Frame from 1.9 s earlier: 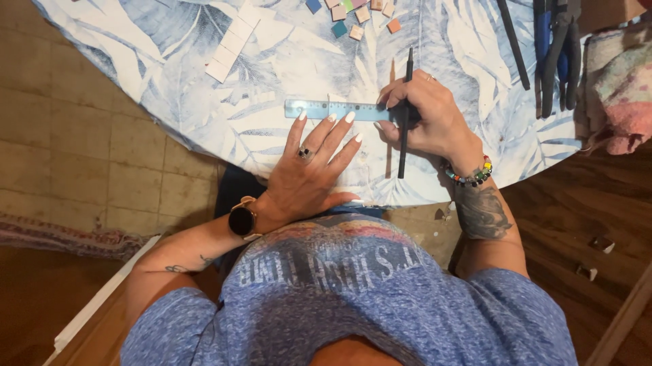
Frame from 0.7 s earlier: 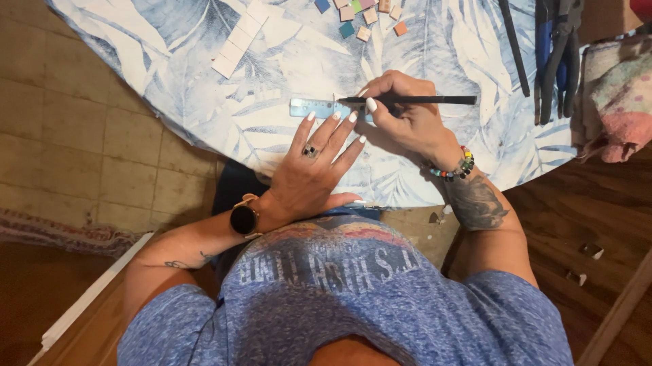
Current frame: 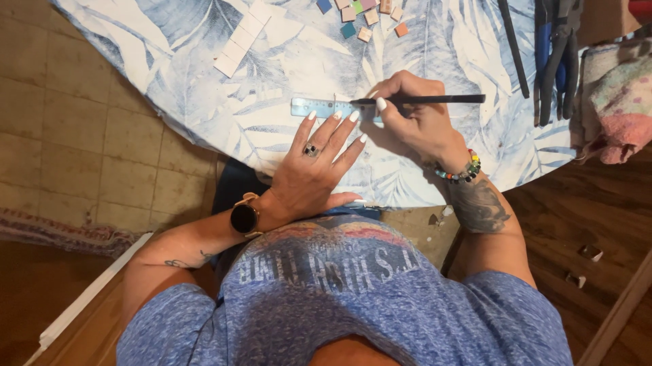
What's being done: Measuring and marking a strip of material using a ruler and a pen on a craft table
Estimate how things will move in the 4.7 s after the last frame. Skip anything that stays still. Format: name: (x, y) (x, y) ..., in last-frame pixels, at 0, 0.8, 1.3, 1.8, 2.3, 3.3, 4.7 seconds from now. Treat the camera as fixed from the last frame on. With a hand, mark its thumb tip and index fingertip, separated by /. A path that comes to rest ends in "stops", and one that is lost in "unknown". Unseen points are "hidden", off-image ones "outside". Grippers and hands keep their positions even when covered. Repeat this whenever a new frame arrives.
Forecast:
translucent blue ruler: (349, 110) (348, 120) (350, 125) (350, 124) (349, 124) (348, 125) (348, 138)
black pen: (418, 100) (398, 125) (400, 131) (400, 130) (409, 129) (402, 122) (398, 150)
white strip with pen lines: (343, 100) (342, 105) (343, 107) (343, 107) (342, 108) (342, 108) (342, 118)
left hand: (361, 195)/(362, 138) (368, 200)/(363, 144) (367, 198)/(362, 147) (367, 198)/(362, 147) (364, 199)/(360, 149) (363, 199)/(359, 149) (362, 206)/(356, 158)
right hand: (374, 99)/(371, 99) (372, 128)/(377, 110) (375, 134)/(378, 116) (374, 134)/(379, 117) (374, 123)/(372, 109) (366, 120)/(363, 115) (371, 145)/(372, 130)

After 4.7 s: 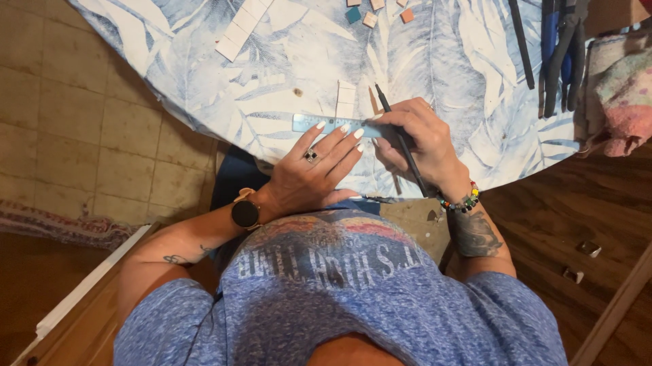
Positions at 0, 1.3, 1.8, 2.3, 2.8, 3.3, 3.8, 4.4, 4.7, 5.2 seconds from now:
translucent blue ruler: (351, 128) (349, 129) (349, 129) (349, 130) (352, 130) (348, 142) stops
black pen: (401, 140) (406, 129) (402, 128) (402, 130) (406, 124) (395, 142) (395, 141) (416, 141) (399, 139) (394, 139)
left hand: (364, 196)/(360, 149) (363, 195)/(357, 150) (362, 195)/(358, 150) (361, 194)/(357, 149) (363, 196)/(357, 151) (356, 207)/(352, 163) stops
right hand: (374, 136)/(376, 121) (370, 122)/(361, 117) (367, 124)/(359, 118) (368, 124)/(360, 119) (389, 139)/(385, 125) (373, 148)/(377, 134) (370, 151)/(375, 133) (384, 132)/(385, 118) (365, 138)/(359, 128) (362, 138)/(358, 131)

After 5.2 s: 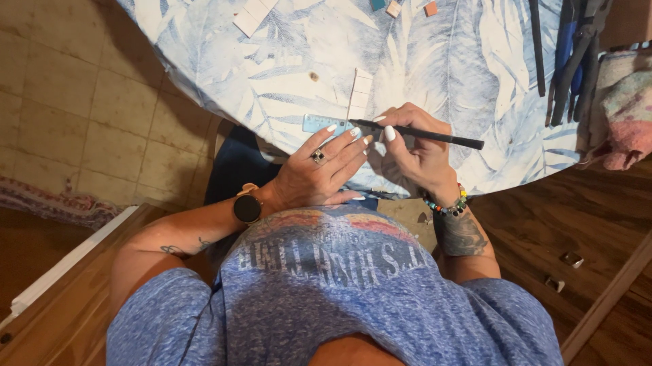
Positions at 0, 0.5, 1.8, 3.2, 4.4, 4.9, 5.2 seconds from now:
translucent blue ruler: (362, 130) (364, 133) (357, 150) (358, 151) (473, 51) (531, 20) (531, 20)
black pen: (416, 132) (435, 135) (431, 145) (430, 159) (498, 91) outside outside
white strip with pen lines: (359, 103) (360, 105) (356, 110) (357, 110) (376, 114) stops
left hand: (365, 195)/(364, 152) (366, 195)/(364, 155) (361, 208)/(358, 168) (361, 210)/(360, 169) (365, 133)/(368, 98) (340, 130)/(346, 103) (348, 123)/(352, 93)
right hand: (383, 128)/(379, 121) (421, 132)/(409, 120) (407, 136)/(408, 117) (410, 151)/(398, 141) (479, 90)/(502, 77) outside outside

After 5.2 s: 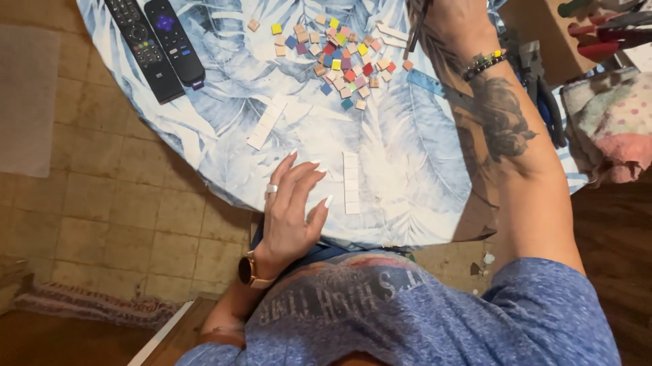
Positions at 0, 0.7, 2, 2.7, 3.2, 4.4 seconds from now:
translucent blue ruler: (442, 90) (442, 90) (442, 90) (452, 102) (452, 104) (445, 150)
black pen: (417, 20) (466, 32) (440, 185) (488, 124) (485, 111) (493, 161)
plain white strip: hidden (406, 23) (383, 166) (321, 171) (312, 163) hidden
left hand: (324, 196)/(321, 175) (335, 194)/(333, 172) (315, 184)/(310, 140) (308, 169)/(324, 155) (274, 168)/(314, 144) (336, 187)/(367, 169)
right hand: (437, 2)/(433, 0) (419, 32)/(440, 23) (394, 183)/(418, 174) (472, 114)/(473, 96) (467, 125)/(472, 98) (459, 164)/(469, 146)

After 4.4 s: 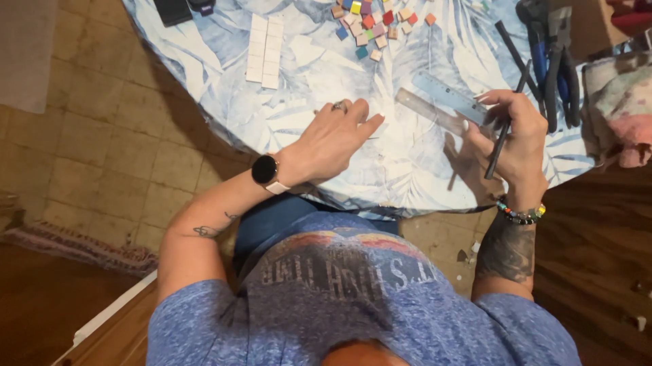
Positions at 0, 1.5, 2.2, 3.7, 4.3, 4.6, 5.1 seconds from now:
translucent blue ruler: (461, 105) (379, 123) (379, 123) (387, 122) (392, 126) (391, 130) (391, 131)
black pen: (508, 119) (423, 136) (423, 138) (410, 101) (409, 107) stops
left hand: (342, 134)/(377, 118) (373, 177)/(368, 139) (373, 175)/(367, 139) (383, 200)/(363, 164) (385, 201)/(364, 162) (382, 200)/(369, 156) (378, 200)/(372, 157)
right hand: (473, 121)/(486, 102) (392, 137)/(399, 132) (393, 135)/(400, 132) (370, 107)/(367, 106) (372, 110)/(369, 111) stops

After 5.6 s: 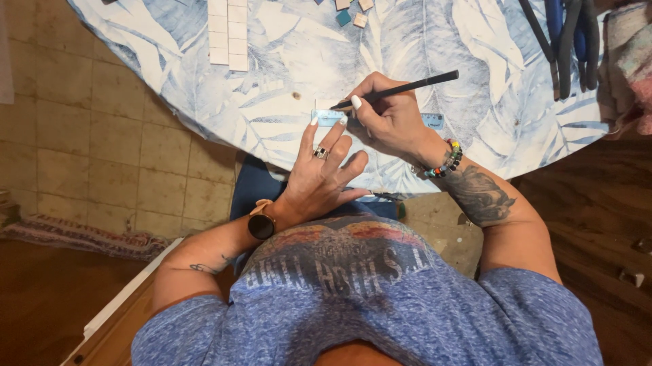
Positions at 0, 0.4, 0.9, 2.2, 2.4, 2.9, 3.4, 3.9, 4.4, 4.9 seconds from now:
black pen: (395, 90) (395, 91) (397, 90) (396, 91) (400, 86) (402, 89) (420, 90) stops
right hand: (348, 103)/(346, 105) (349, 101)/(347, 103) (354, 98)/(352, 101) (356, 97)/(354, 101) (354, 99)/(350, 103) (358, 102)/(353, 104) (377, 98)/(374, 101) stops

